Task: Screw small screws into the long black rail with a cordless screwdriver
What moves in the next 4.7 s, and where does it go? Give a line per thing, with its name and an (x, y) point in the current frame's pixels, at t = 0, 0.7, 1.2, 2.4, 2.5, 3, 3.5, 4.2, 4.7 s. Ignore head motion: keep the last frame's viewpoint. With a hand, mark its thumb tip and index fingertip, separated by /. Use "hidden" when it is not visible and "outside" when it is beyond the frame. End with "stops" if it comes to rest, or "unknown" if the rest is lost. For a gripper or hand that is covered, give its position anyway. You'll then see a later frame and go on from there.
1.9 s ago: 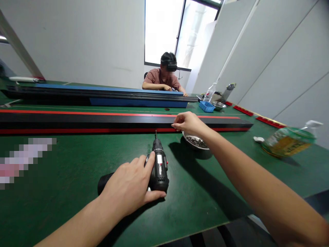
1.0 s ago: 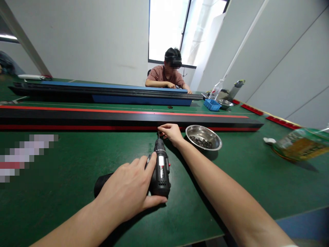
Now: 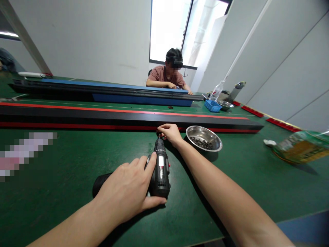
right hand: (158, 129)/(157, 130) (158, 129)/(157, 129) (159, 129)/(158, 128) (159, 128)/(157, 131) (159, 128)/(157, 130) (163, 126)/(159, 128) (163, 127)/(160, 129) (169, 121)/(171, 128) (191, 128)/(198, 134)

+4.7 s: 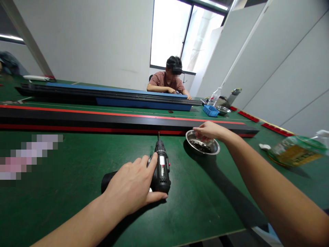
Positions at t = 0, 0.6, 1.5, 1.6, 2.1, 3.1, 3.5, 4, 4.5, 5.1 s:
right hand: (190, 132)/(197, 138) (193, 147)/(196, 146) (191, 130)/(195, 135) (185, 126)/(186, 129) (160, 129)/(159, 130) (159, 130)/(158, 135) (162, 126)/(158, 132) (163, 128)/(160, 131) stops

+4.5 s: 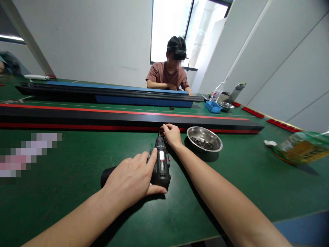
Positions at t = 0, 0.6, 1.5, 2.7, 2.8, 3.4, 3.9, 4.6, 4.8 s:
left hand: (164, 188)/(157, 152) (165, 188)/(157, 151) (165, 190)/(158, 153) (165, 195)/(159, 155) stops
right hand: (163, 126)/(160, 129) (163, 126)/(161, 129) (194, 144)/(194, 144) (160, 126)/(159, 127) (159, 127)/(158, 127) (159, 130)/(158, 130) (160, 129)/(159, 132) (162, 123)/(160, 131) (163, 122)/(159, 129)

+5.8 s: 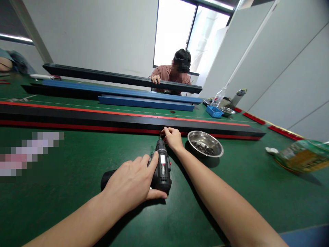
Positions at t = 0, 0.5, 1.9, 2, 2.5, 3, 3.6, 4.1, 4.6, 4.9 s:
right hand: (164, 128)/(161, 133) (166, 126)/(166, 133) (196, 141)/(197, 140) (195, 137)/(195, 136) (169, 128)/(169, 131) (160, 131)/(159, 132) (160, 133)/(160, 135) (166, 125)/(160, 131) stops

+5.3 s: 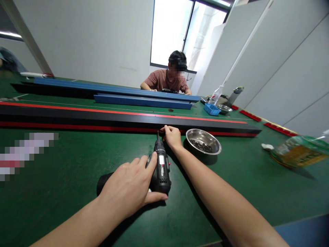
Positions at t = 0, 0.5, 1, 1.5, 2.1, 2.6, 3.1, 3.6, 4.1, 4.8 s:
right hand: (165, 126)/(160, 131) (163, 127)/(159, 132) (168, 118)/(170, 124) (191, 140)/(196, 141) (193, 140)/(193, 141) (187, 129)/(183, 128) (160, 127)/(160, 128) (159, 129)/(158, 130) (161, 128)/(159, 129) (160, 132)/(158, 129)

